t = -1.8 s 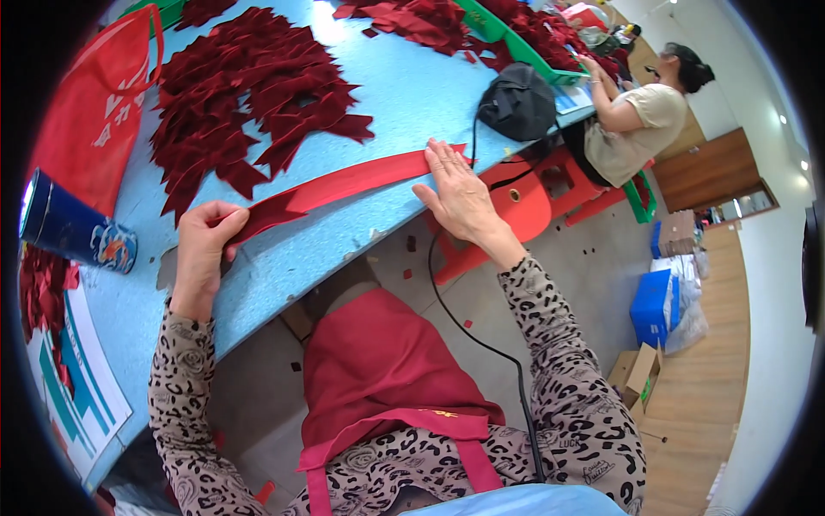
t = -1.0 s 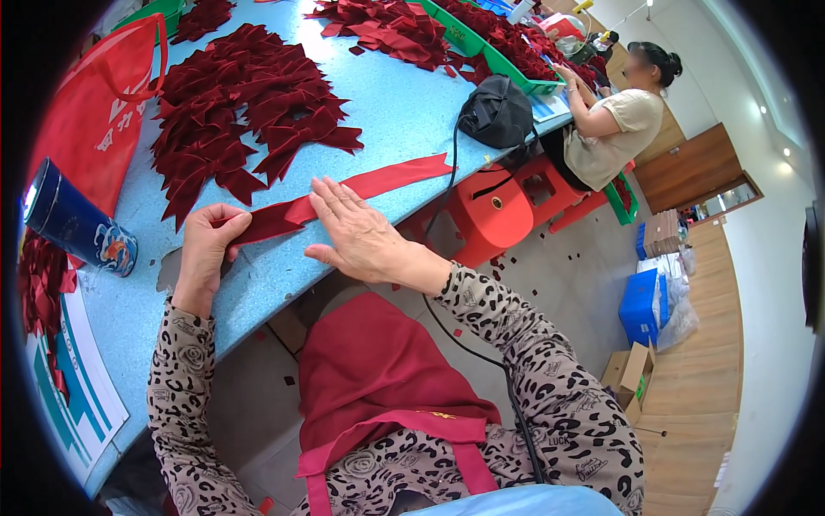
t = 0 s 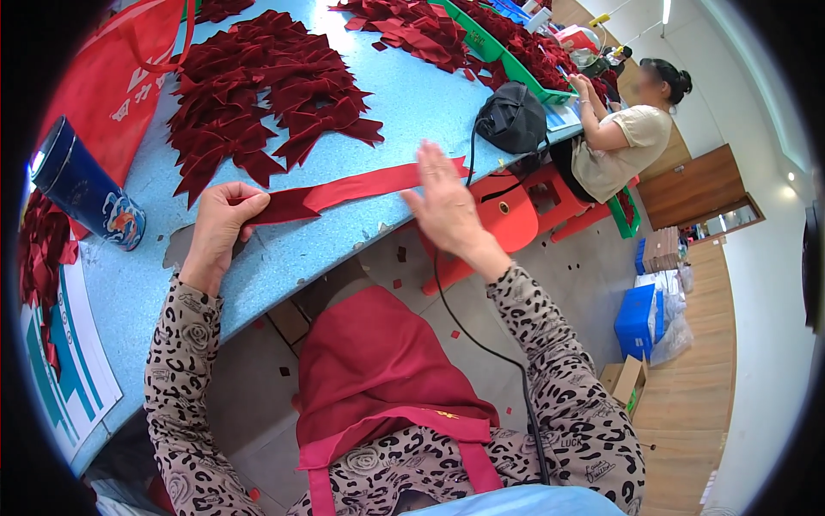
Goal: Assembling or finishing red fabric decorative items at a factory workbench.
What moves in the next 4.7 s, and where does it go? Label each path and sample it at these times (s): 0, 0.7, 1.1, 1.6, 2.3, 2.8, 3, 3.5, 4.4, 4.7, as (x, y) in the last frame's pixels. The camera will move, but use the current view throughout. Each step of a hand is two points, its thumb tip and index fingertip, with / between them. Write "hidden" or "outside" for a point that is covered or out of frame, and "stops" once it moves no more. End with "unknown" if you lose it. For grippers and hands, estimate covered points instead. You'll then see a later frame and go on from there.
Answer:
long red ribbon with notched ends: (338, 192) (308, 202) (282, 222) (275, 221) (263, 219) (238, 192) (235, 189) (209, 193) (205, 197) (211, 193)
left hand: (266, 195)/(262, 202) (235, 209)/(232, 215) (218, 225)/(216, 233) unknown
right hand: (399, 195)/(420, 152) (386, 212)/(399, 169) (379, 209)/(401, 165) unknown

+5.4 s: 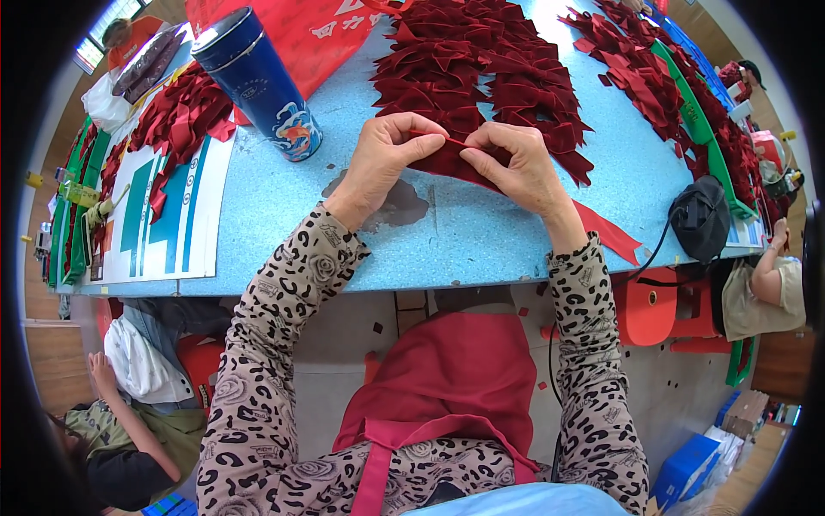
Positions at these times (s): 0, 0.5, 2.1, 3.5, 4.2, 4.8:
long red ribbon with notched ends: (464, 168) (462, 170) (522, 163) (494, 185) (470, 183) (453, 191)
left hand: (443, 136)/(444, 137) (447, 144)/(447, 141) (470, 138)/(467, 137) (473, 174)/(473, 169) (456, 174)/(454, 172) (443, 187)/(432, 162)
right hand: (464, 157)/(470, 150) (466, 157)/(472, 153) (537, 171)/(525, 159) (498, 146)/(495, 142) (471, 148)/(475, 145) (452, 157)/(450, 149)

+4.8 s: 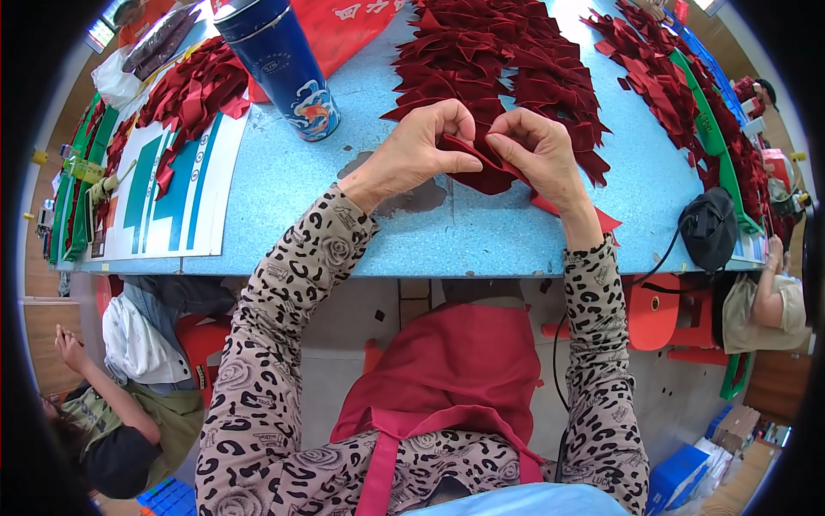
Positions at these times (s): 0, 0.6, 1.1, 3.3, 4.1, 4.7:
left hand: (482, 170)/(471, 144) (475, 171)/(467, 141) (471, 168)/(476, 144) (463, 158)/(464, 150) stops
right hand: (490, 141)/(488, 134) (486, 146)/(487, 140) (480, 143)/(488, 149) (482, 152)/(472, 133) (470, 150)/(461, 131) (472, 147)/(477, 147)

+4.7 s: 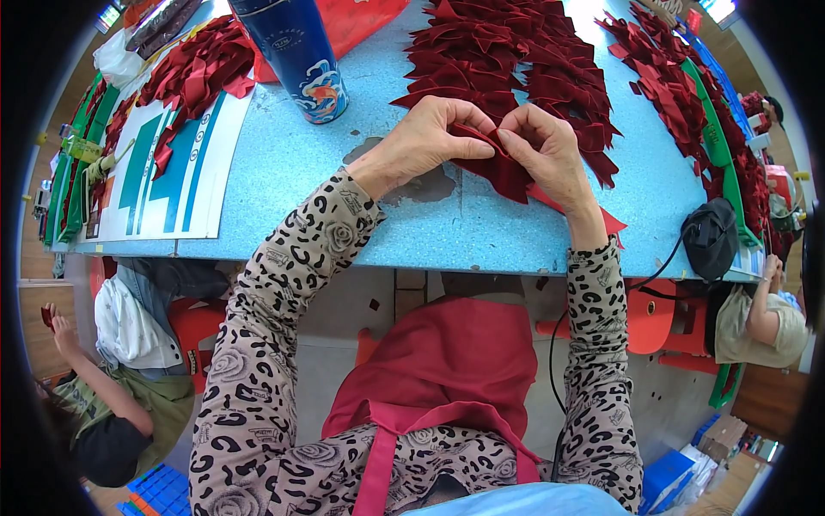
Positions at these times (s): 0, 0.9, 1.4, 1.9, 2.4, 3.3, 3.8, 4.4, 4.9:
right hand: (500, 135)/(504, 135) (492, 134)/(496, 138) (488, 136)/(492, 137) (488, 139)/(489, 138) (491, 140)/(493, 140) (513, 144)/(503, 135) (521, 149)/(511, 143) (523, 151)/(514, 150) (521, 153)/(514, 153)

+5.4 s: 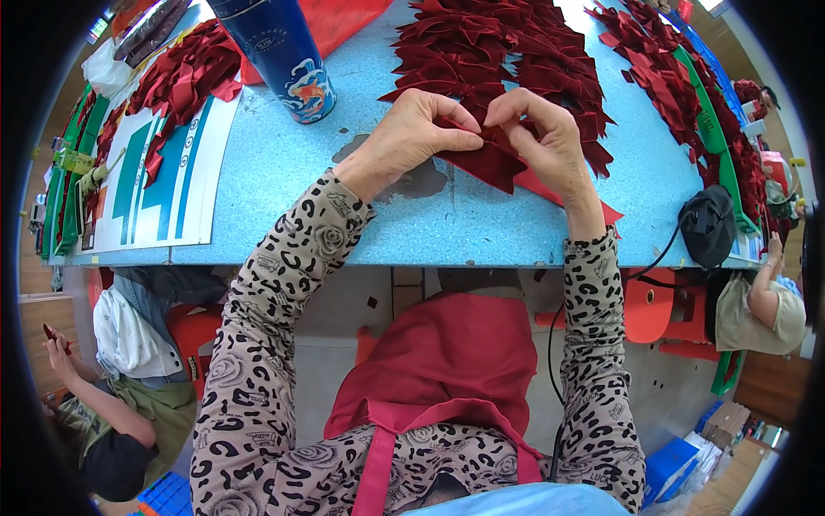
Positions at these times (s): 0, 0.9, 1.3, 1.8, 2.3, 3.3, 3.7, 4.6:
long red ribbon with notched ends: (499, 163) (503, 159) (499, 153) (497, 146) (496, 148) (502, 144) (504, 152) (499, 160)
left hand: (482, 144)/(480, 137) (484, 137)/(481, 131) (480, 133)/(477, 130) (479, 126)/(475, 127) unknown
right hand: (507, 132)/(499, 126) (499, 120)/(491, 120) (505, 130)/(495, 124) (499, 127)/(491, 114) (501, 123)/(489, 112) (511, 116)/(496, 102) (498, 126)/(497, 118) (491, 127)/(488, 123)

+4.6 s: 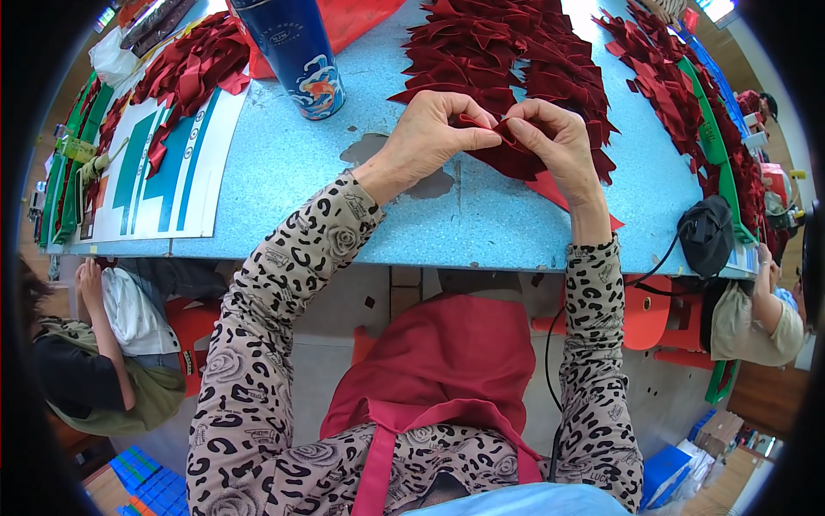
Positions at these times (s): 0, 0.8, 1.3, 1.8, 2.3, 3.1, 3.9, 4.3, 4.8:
long red ribbon with notched ends: (516, 157) (511, 156) (504, 150) (503, 155) (504, 153) (535, 154) (548, 431) (533, 402) (509, 395)
left hand: (499, 138)/(492, 134) (493, 136)/(485, 132) (485, 129)/(483, 122) (487, 131)/(484, 125) (491, 128)/(491, 121) (521, 129)/(521, 128) (514, 435)/(514, 434) (504, 414)/(503, 414) (478, 404)/(477, 401)
right hand: (509, 125)/(506, 121) (509, 122)/(501, 114) (505, 121)/(496, 106) (496, 133)/(495, 115) (500, 133)/(500, 123) (542, 128)/(536, 119) (586, 434)/(587, 425) (591, 384)/(590, 379) (584, 371)/(584, 366)

